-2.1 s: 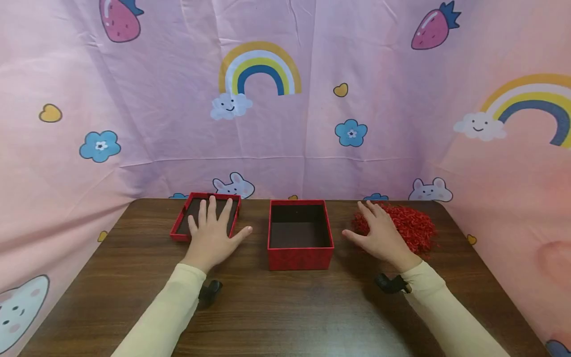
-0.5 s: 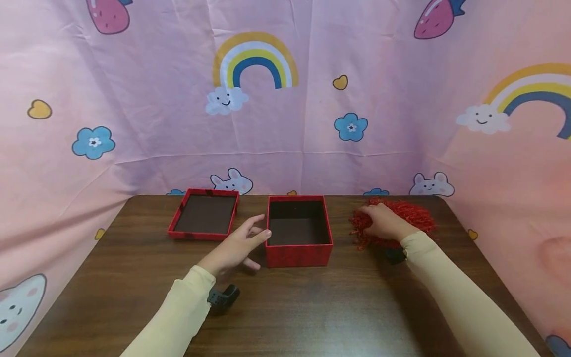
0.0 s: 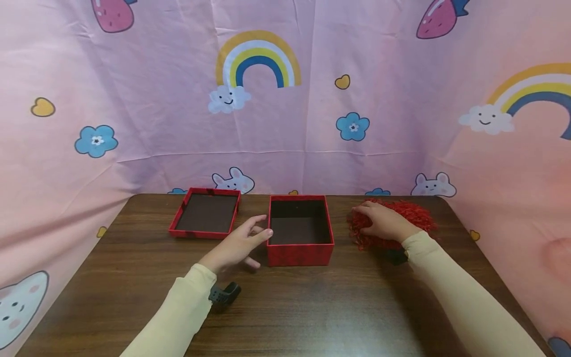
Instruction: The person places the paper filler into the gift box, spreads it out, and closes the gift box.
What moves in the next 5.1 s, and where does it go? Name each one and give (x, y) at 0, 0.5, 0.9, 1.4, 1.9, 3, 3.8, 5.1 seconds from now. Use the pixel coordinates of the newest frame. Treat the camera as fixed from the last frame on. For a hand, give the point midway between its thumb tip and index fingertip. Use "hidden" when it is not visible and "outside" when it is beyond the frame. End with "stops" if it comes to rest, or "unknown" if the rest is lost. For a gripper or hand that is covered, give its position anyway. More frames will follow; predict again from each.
clump of red shredded paper filler: (385, 224) (386, 230) (386, 232) (383, 231) (384, 220) (388, 207) (389, 178) (394, 139)
right hand: (347, 221) (351, 223) (351, 232) (355, 218) (366, 199) (375, 182) (388, 147) (393, 100)

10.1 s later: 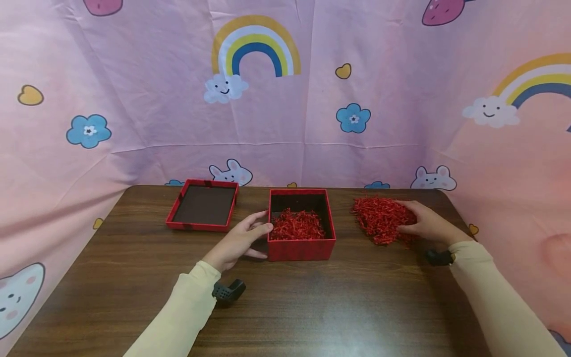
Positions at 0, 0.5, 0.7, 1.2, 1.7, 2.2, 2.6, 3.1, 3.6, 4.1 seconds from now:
clump of red shredded paper filler: (385, 219) (384, 220) (386, 219) (388, 216) (391, 204) (390, 190) (387, 181) (365, 174) (316, 194) (295, 217)
right hand: (385, 215) (387, 214) (387, 211) (387, 204) (390, 193) (391, 178) (387, 168) (366, 156) (316, 176) (288, 209)

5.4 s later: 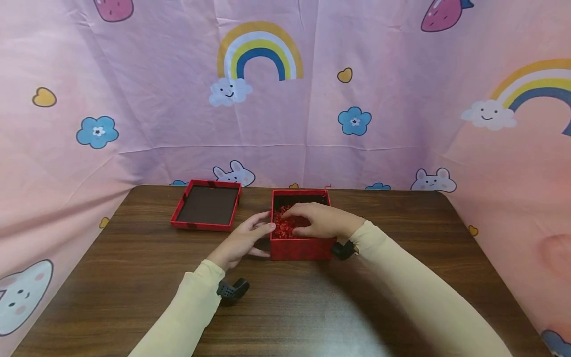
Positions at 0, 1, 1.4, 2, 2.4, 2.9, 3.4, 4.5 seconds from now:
clump of red shredded paper filler: (289, 224) (301, 222) stops
right hand: (279, 225) (312, 188) (314, 190) (349, 216) (347, 226) (348, 227) (342, 209) (290, 211)

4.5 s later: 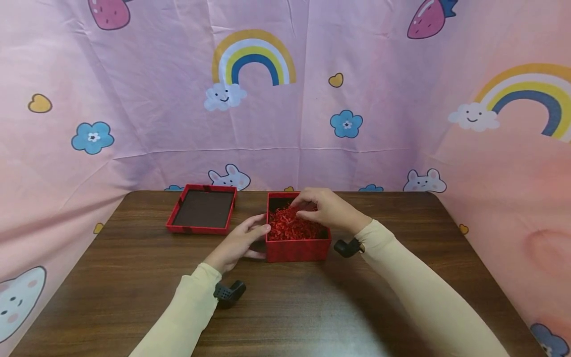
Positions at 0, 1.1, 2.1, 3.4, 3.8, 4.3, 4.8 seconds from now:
red gift box lid with ribbon bow: (203, 209) (203, 209) (203, 209) (208, 207) (218, 192) (254, 179) (294, 183)
left hand: (259, 221) (260, 220) (164, 202) (172, 215) (181, 202) (214, 186) (253, 188)
right hand: (285, 212) (314, 209) (315, 210) (315, 210) (315, 210) (316, 209) (319, 188)

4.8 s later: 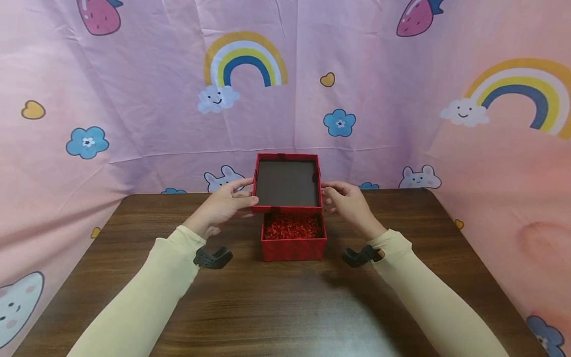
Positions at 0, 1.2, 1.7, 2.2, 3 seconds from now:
red gift box lid with ribbon bow: (287, 182) (297, 183) (297, 193) (293, 207) (294, 212)
left hand: (247, 189) (253, 187) (257, 198) (256, 213) (257, 219)
right hand: (314, 187) (318, 193) (315, 198) (312, 213) (313, 220)

